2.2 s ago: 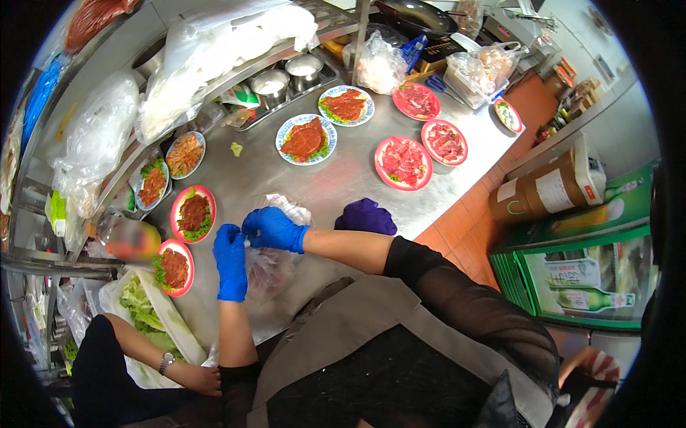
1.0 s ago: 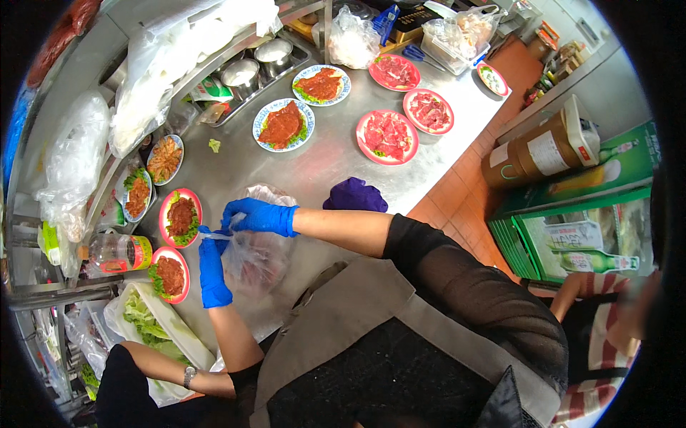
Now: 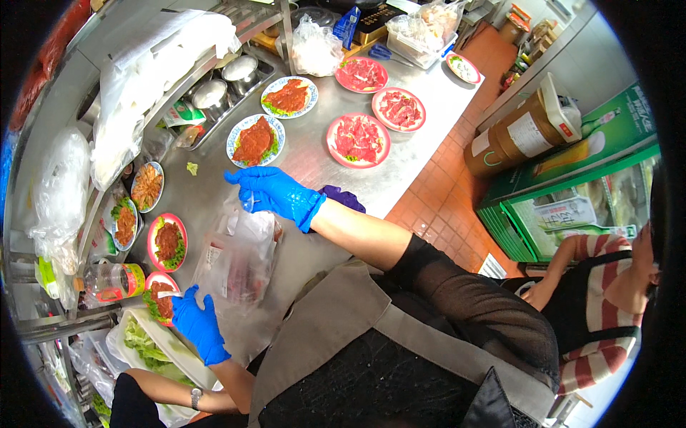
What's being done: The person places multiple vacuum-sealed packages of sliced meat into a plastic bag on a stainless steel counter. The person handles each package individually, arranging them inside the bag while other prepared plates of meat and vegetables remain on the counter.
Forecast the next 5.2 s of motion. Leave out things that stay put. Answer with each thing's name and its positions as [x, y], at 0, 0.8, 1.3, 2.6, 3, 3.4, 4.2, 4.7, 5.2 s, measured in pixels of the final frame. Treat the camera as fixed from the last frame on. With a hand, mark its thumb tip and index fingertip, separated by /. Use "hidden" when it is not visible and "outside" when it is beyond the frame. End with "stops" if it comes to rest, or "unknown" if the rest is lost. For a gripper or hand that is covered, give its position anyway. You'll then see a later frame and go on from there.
clear plastic bag: [238, 260] [226, 266] [230, 269] [241, 262] [239, 261] [242, 263] [230, 261] [230, 261] [250, 249]
sealed pack of red sliced meat: [234, 270] [219, 267] [228, 265] [234, 261] [232, 259] [233, 260] [237, 255] [240, 255] [200, 308]
left hand: [209, 296]/[192, 286] [206, 315]/[188, 296] [201, 310]/[201, 303] [250, 301]/[217, 293] [242, 297]/[223, 291] [231, 295]/[225, 288] [225, 283]/[211, 273] [230, 276]/[217, 265] [193, 331]/[177, 320]
right hand: [244, 181]/[231, 178] [252, 198]/[244, 184] [256, 186]/[248, 190] [260, 232]/[246, 228] [247, 242]/[243, 228] [253, 244]/[243, 235] [261, 240]/[252, 231] [266, 236]/[256, 227] [253, 238]/[247, 230]

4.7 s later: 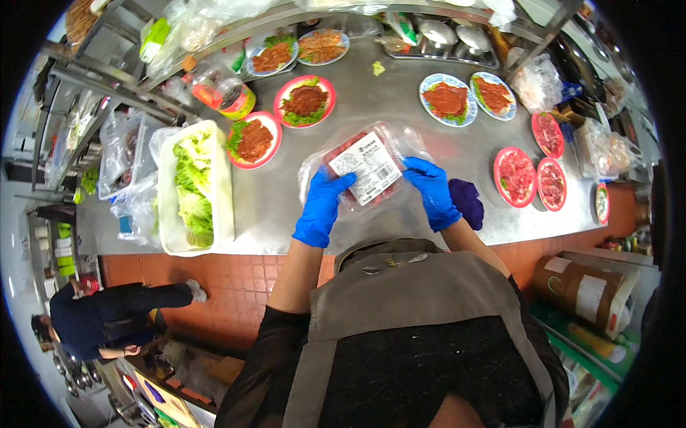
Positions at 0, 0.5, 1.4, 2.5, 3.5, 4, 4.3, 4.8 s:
clear plastic bag: [364, 163] [383, 171] [360, 173] [367, 174] [364, 172] [365, 175] [327, 195] [327, 195]
sealed pack of red sliced meat: [364, 168] [297, 177] [267, 212] stops
sealed pack of red sliced meat: hidden [364, 160] [348, 165] [467, 174] [461, 196] stops
sealed pack of red sliced meat: hidden hidden [357, 190] [465, 190] hidden hidden hidden hidden
sealed pack of dark red meat: hidden hidden hidden [344, 170] [346, 165] [352, 165] [365, 177] [396, 171]
left hand: [349, 176]/[343, 159] [275, 192]/[266, 170] [314, 198]/[312, 182] [354, 203]/[341, 175] [340, 180]/[340, 166] [344, 193]/[342, 172] [324, 193]/[313, 172] [341, 174]/[343, 162]
right hand: [405, 174]/[403, 161] [393, 166]/[391, 156] [379, 156]/[382, 150] [489, 180]/[484, 168] [354, 146]/[348, 152] [366, 164]/[358, 160] [402, 178]/[385, 164] [431, 166]/[410, 145]

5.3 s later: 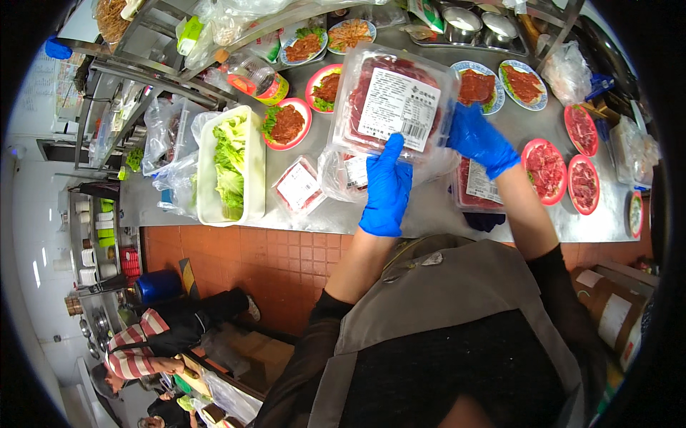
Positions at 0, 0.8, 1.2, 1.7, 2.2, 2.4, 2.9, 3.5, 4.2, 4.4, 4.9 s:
clear plastic bag: [354, 174] [354, 174] [354, 174] [354, 174] [354, 174] [354, 174] [354, 174] [354, 174] [387, 151] [389, 151] [393, 155]
sealed pack of dark red meat: [396, 105] [399, 112] [430, 113] [430, 138] [409, 146] [404, 149] [339, 122] [372, 71] [391, 83] stops
sealed pack of dark red meat: hidden hidden hidden hidden hidden hidden [419, 148] [441, 140] [471, 140] [479, 141] [524, 123]
left hand: [402, 138]/[392, 118] [381, 157]/[377, 145] [402, 170]/[376, 136] [400, 179]/[376, 144] [375, 170]/[369, 155] [369, 170]/[364, 162] [300, 142]/[302, 139] [344, 72]/[345, 71] [363, 78]/[365, 78] stops
right hand: [453, 110]/[428, 99] [428, 120]/[426, 102] [455, 127]/[452, 109] [448, 148]/[449, 127] [428, 152]/[425, 136] [428, 148]/[423, 135] [440, 142]/[434, 133] [464, 143]/[460, 131] [493, 147]/[490, 133] [500, 147]/[497, 135] [547, 136]/[541, 124]

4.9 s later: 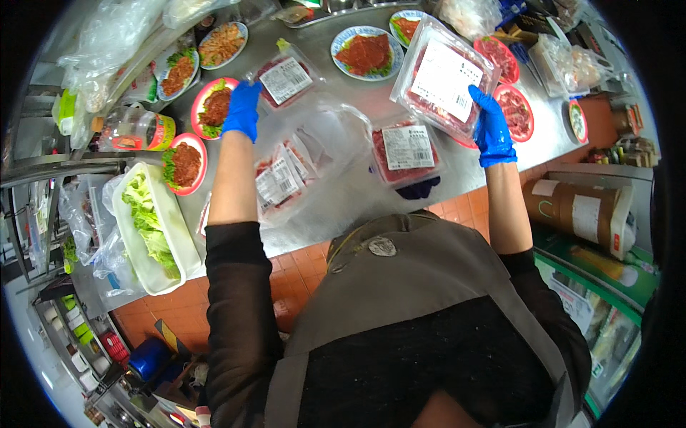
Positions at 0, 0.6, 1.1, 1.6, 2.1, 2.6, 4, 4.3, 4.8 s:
clear plastic bag: [305, 155] [316, 158] [316, 158] [316, 158] [316, 158] [316, 158] [316, 158] [316, 158] [285, 165]
sealed pack of red sliced meat: [406, 149] [408, 152] [419, 146] [423, 125] [413, 125] [342, 150] [383, 112] stops
sealed pack of dark red meat: [445, 80] [439, 121] [443, 123] [472, 116] [466, 116] [412, 154] [466, 166] [433, 170] [414, 180]
left hand: [258, 83]/[254, 81] [387, 169]/[374, 153] [399, 148]/[390, 153] [395, 123]/[392, 130] [382, 124]/[380, 133] [306, 166]/[302, 175] [376, 186]/[386, 162] [305, 222]/[314, 203] [266, 226]/[271, 206]
right hand: [474, 89]/[463, 76] [460, 126]/[446, 120] [463, 127]/[448, 120] [489, 121]/[475, 107] [483, 120]/[470, 108] [424, 146]/[426, 138] [485, 169]/[491, 149] [453, 159]/[455, 140] [306, 176]/[300, 168]

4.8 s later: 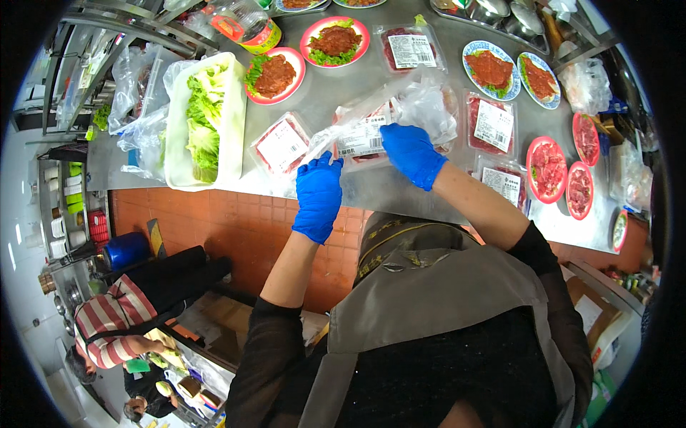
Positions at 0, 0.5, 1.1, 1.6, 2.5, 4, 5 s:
clear plastic bag: [386, 123] [389, 125] [391, 128] [391, 128] [387, 129] [401, 124] [401, 121]
white pack of marbled meat slices: [361, 136] [363, 134] [389, 134] [400, 140] [485, 145] [511, 140] [517, 142]
left hand: [327, 175]/[339, 158] [343, 162]/[329, 140] [370, 151]/[369, 140] [381, 158]/[383, 148] [387, 164]/[375, 123] [390, 155]/[388, 128] [383, 154]/[390, 132]
right hand: [389, 145]/[385, 135] [370, 142]/[374, 135] [415, 148]/[412, 129] [424, 153]/[416, 141] [504, 162]/[499, 152] [531, 159]/[526, 144] [534, 165]/[530, 153]

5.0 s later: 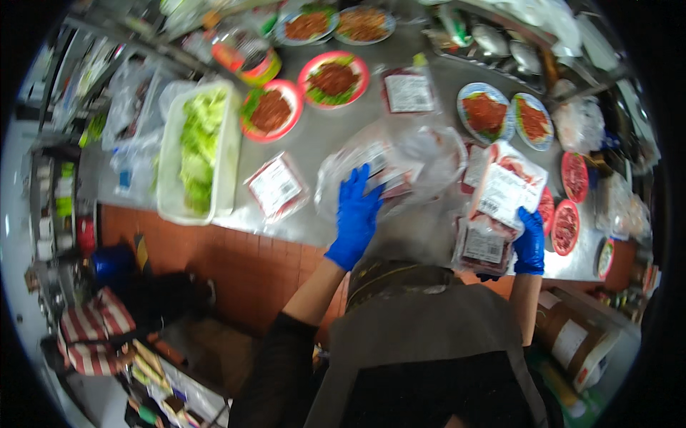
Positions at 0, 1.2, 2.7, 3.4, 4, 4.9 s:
clear plastic bag: [394, 166] [395, 169] [362, 221] [365, 227] [372, 230] [362, 227]
white pack of marbled meat slices: [507, 189] [502, 176] [477, 113] [386, 135] [386, 131] [369, 143]
left hand: [375, 200]/[383, 180] [295, 204]/[288, 180] [302, 253]/[306, 247] [309, 259]/[311, 249] [321, 249]/[323, 241] [306, 245]/[311, 237]
right hand: [522, 211]/[519, 198] [523, 194]/[516, 179] [493, 124]/[488, 112] [395, 190]/[389, 171] [394, 140]/[397, 131] [488, 178]/[500, 166]

